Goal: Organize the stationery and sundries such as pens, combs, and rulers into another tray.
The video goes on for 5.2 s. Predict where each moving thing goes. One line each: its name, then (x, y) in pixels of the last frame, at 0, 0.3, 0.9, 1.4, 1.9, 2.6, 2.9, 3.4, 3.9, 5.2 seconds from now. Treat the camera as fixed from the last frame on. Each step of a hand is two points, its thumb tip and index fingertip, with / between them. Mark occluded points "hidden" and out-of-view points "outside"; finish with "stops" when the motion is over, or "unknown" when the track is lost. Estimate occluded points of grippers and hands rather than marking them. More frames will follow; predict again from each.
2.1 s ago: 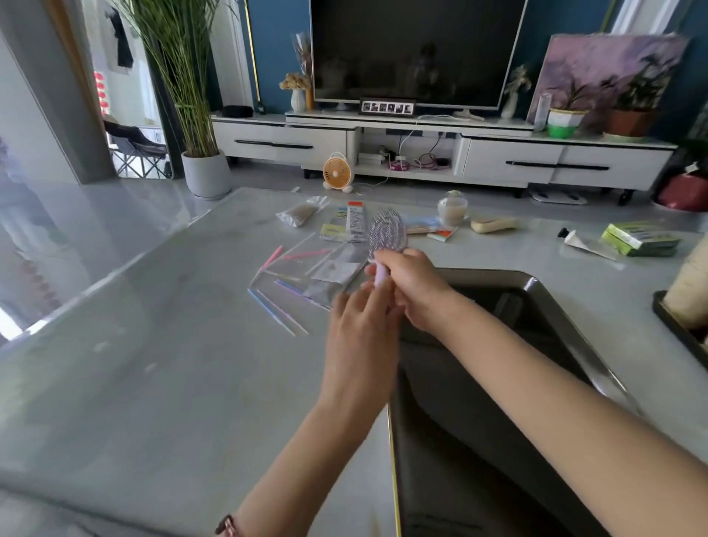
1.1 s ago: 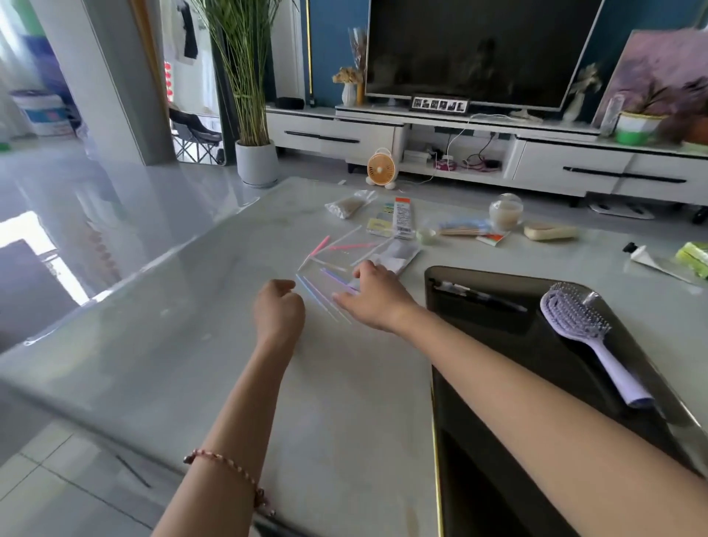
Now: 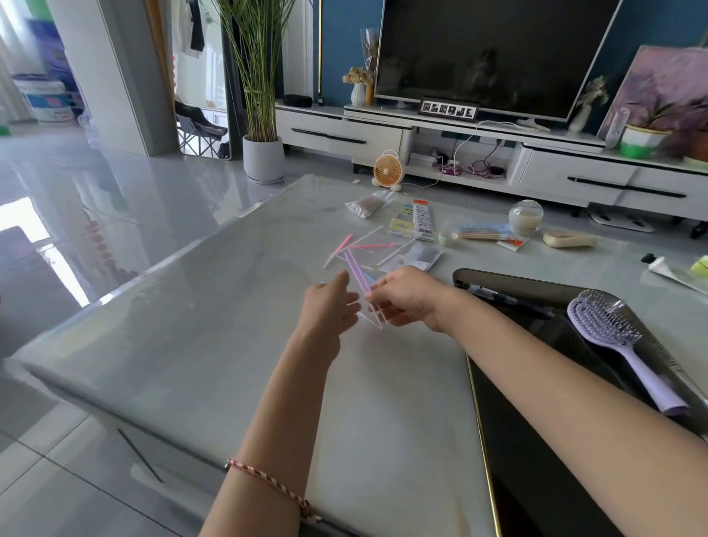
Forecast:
clear plastic pen case: (376, 248) (376, 248) (376, 248) (376, 248) (376, 248) (389, 254) (436, 248) (511, 346) (520, 321) (512, 344)
thin purple pens: (363, 285) (316, 298) (331, 305) (318, 299) (332, 299) (323, 292) (340, 294) (472, 328) (502, 337) (498, 341)
thin blue pen: (368, 320) (368, 319) (338, 291) (315, 292) (326, 294) (322, 287) (340, 285) (485, 327) (517, 330) (514, 337)
thin blue pen: (369, 281) (369, 281) (369, 281) (365, 278) (347, 310) (327, 293) (342, 295) (472, 331) (501, 343) (506, 339)
left hand: (345, 277)/(353, 290) (326, 290)/(339, 287) (340, 287)/(350, 293) (325, 291)/(331, 281) (334, 283)/(342, 288) (332, 284)/(341, 278) (349, 283)/(358, 276) (481, 308)/(501, 306) (500, 307)/(527, 315) (469, 324)/(467, 305)
right hand: (369, 301)/(370, 303) (358, 302)/(368, 310) (343, 313)/(360, 325) (367, 280)/(369, 275) (337, 290)/(357, 303) (385, 275)/(380, 267) (443, 306)/(440, 300) (550, 392)/(538, 387) (503, 330)/(511, 356) (490, 348)/(504, 352)

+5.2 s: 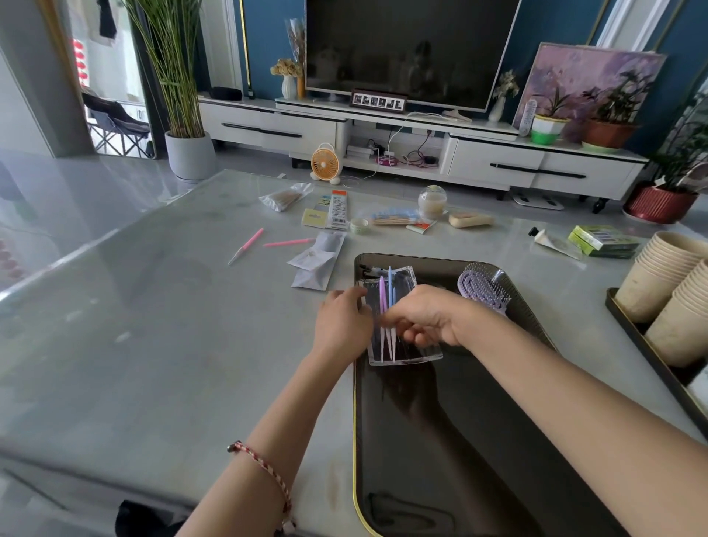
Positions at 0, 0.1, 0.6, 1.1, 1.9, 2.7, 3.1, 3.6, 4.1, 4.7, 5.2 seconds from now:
thin purple pens: (383, 316) (397, 302) (378, 309) (376, 323) (384, 322) (379, 313) (383, 321) stops
thin blue pen: (391, 310) (405, 298) (385, 300) (384, 312) (391, 319) stops
thin blue pen: (394, 313) (407, 302) (388, 306) (389, 309) (406, 320) (402, 315) (400, 321) stops
thin pink pen: (290, 242) (290, 242) (290, 242) (290, 242) (290, 242) (290, 242) (290, 242) (290, 242) (290, 242) (280, 243) (301, 220)
left hand: (362, 303)/(363, 286) (367, 309)/(367, 292) (343, 305)/(356, 283) (363, 308)/(368, 300) (394, 319)/(384, 295) (394, 315)/(399, 304) (397, 320)/(397, 298) (392, 314)/(391, 295) (294, 271)/(291, 254) (238, 256)/(244, 253) (229, 280)/(224, 268)
right hand: (379, 323)/(388, 325) (394, 307)/(401, 311) (379, 312)/(384, 312) (371, 316)/(378, 324) (403, 313)/(394, 312) (397, 295)/(392, 287) (401, 300)/(396, 296) (417, 312)/(417, 309) (367, 262)/(364, 263) (295, 235)/(291, 233) (297, 217)/(299, 205)

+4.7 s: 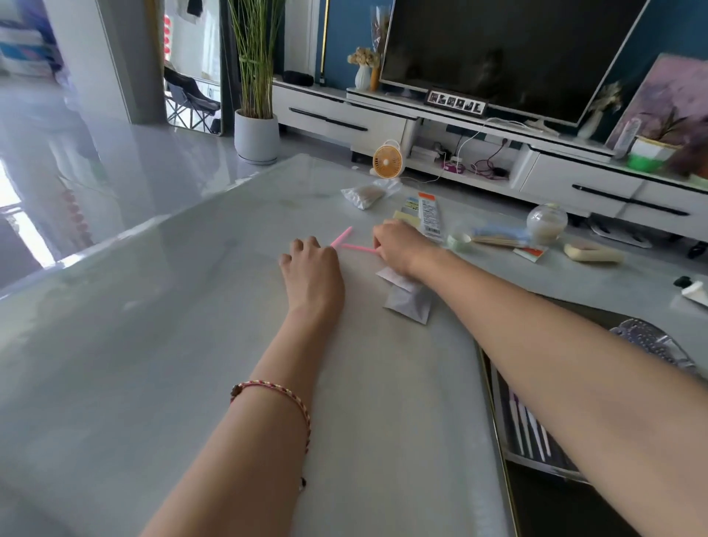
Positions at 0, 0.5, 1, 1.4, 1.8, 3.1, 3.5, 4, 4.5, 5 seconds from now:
black pen: (490, 308) (490, 308) (490, 308) (490, 308) (490, 308) (490, 308) (490, 308) (529, 325) (607, 355) (625, 375)
clear plastic pen case: (537, 426) (537, 426) (537, 426) (537, 426) (537, 426) (543, 384) (547, 387) (535, 366) (530, 350) (536, 356)
thin pink pen: (337, 240) (328, 255) (546, 331) (573, 356) (571, 379) (559, 382) stops
thin pink pen: (365, 249) (426, 231) (567, 387) (571, 384) (594, 437) (567, 372) stops
white sachets: (408, 293) (408, 293) (408, 293) (408, 293) (408, 293) (408, 293) (408, 293) (408, 293) (408, 293) (417, 279)
left hand: (322, 259)/(326, 256) (311, 289)/(305, 272) (518, 379)/(504, 351) (544, 402)/(535, 328) (544, 409)/(540, 348) (606, 439)/(584, 378) (648, 495)/(566, 381) (631, 467)/(568, 379) (610, 422)/(565, 361) (405, 316)/(404, 295)
right hand: (387, 242)/(379, 238) (419, 226)/(423, 210) (554, 367)/(547, 341) (562, 376)/(544, 367) (577, 377)/(557, 386) (580, 384)/(557, 372) (579, 353)/(567, 328) (581, 346)/(583, 331) (627, 372)/(625, 368) (420, 286)/(427, 285)

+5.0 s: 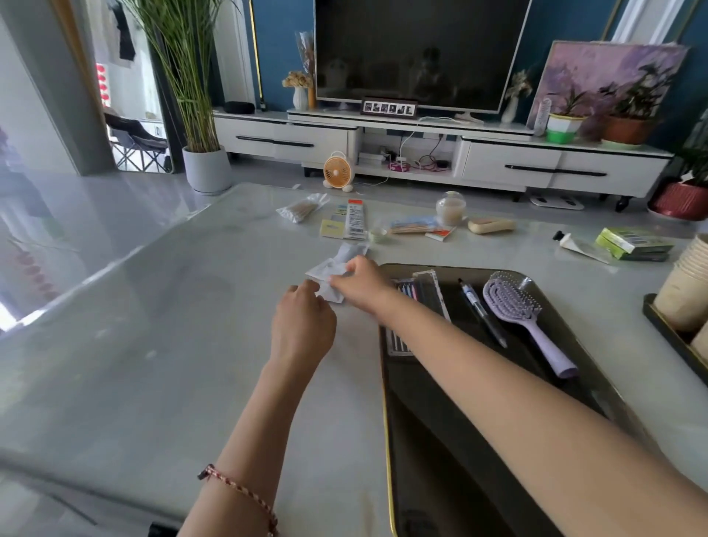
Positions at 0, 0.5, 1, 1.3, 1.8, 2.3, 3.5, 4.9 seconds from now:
dark gold-rimmed tray: (503, 399) (503, 399) (503, 399) (503, 399) (503, 399) (478, 384) (399, 346) (399, 346)
white sachets: (335, 271) (334, 262) (449, 317) (551, 386) (499, 467) (499, 467) (521, 403) (517, 343)
left hand: (313, 299)/(316, 285) (289, 285)/(288, 268) (422, 316)/(421, 297) (443, 327)/(452, 316) (421, 359)/(417, 326) (379, 371)/(367, 352) (570, 499)/(541, 462) (409, 231)/(404, 220)
right hand: (327, 275)/(339, 274) (327, 267)/(338, 265) (453, 324)/(443, 309) (587, 406)/(556, 377) (534, 414)/(518, 382) (597, 397)/(586, 356) (522, 375)/(490, 349) (464, 274)/(455, 267)

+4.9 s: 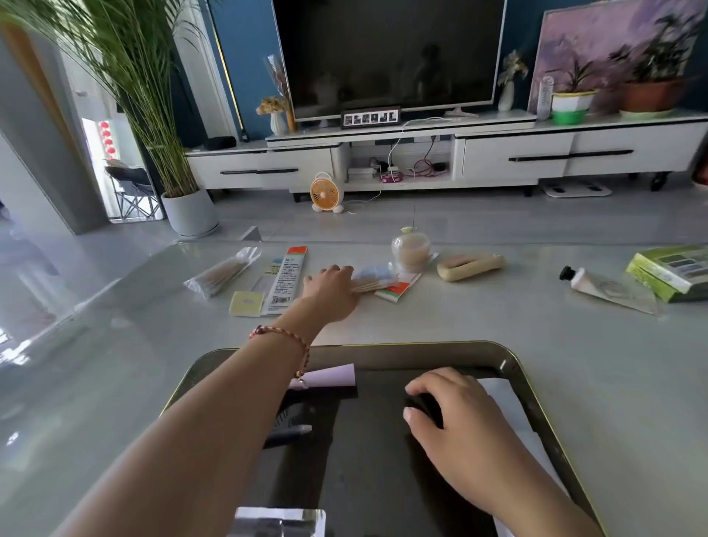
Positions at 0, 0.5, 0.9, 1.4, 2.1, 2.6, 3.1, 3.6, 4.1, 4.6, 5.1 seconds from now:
bag of blue cotton swabs: (371, 279) (376, 295) (395, 402) (390, 393) (410, 360) (425, 388) (451, 433) (462, 439) stops
bag of cotton swabs: (221, 272) (221, 272) (221, 272) (222, 271) (269, 299) (409, 393) (428, 451) (431, 472) stops
cream oval hair clip: (470, 266) (470, 266) (470, 266) (470, 266) (470, 266) (470, 266) (470, 266) (470, 266) (473, 270) (433, 345) (391, 427)
left hand: (352, 290)/(349, 273) (347, 285)/(349, 288) (361, 366)/(359, 363) (230, 293)/(222, 263) (263, 319)/(272, 307) (422, 348)/(434, 378) (412, 370)/(394, 385) (408, 286)/(401, 267) (459, 275)/(451, 261) (426, 364)/(410, 357) (399, 407)/(370, 450)
right hand: (401, 391)/(394, 369) (428, 325)/(428, 318) (388, 373)/(390, 365) (406, 397)/(400, 376) (422, 353)/(403, 352) (441, 337)/(437, 368) (475, 344)/(468, 355) (510, 374)/(495, 345) (501, 353)/(492, 330) (528, 329)/(506, 339) (499, 351)/(490, 344)

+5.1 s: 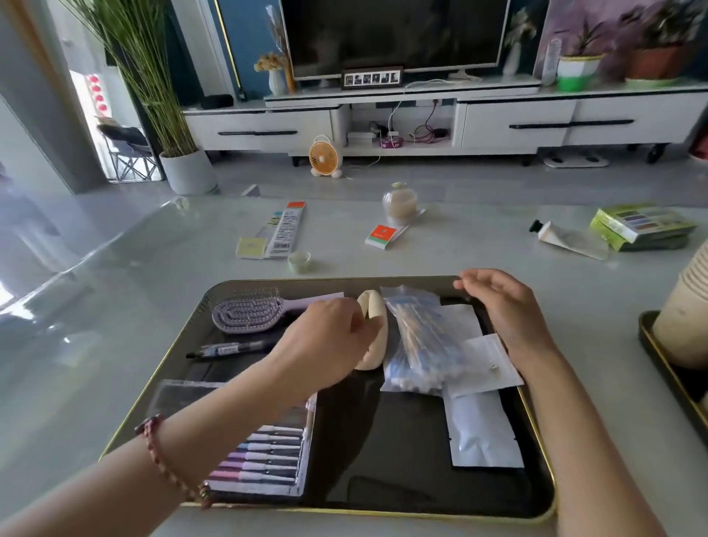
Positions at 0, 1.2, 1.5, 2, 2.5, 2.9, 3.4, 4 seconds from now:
small tape roll: (300, 261) (437, 283) (441, 288) (448, 297) stops
round clear toothpick jar: (399, 204) (399, 204) (399, 204) (399, 204) (397, 201) (290, 298) (326, 310) (324, 311)
left hand: (378, 312)/(355, 342) (465, 303)/(456, 234) (473, 289)/(458, 253) (421, 217)/(384, 173) (418, 211)/(396, 185) (310, 305)/(303, 263) (345, 319)/(326, 267) (278, 245)/(260, 233)
right hand: (463, 278)/(457, 274) (452, 278)/(441, 270) (450, 283)/(439, 277) (450, 276)/(450, 257) (457, 275)/(453, 257) (449, 282)/(444, 268) (446, 290)/(441, 274) (367, 278)/(357, 274)

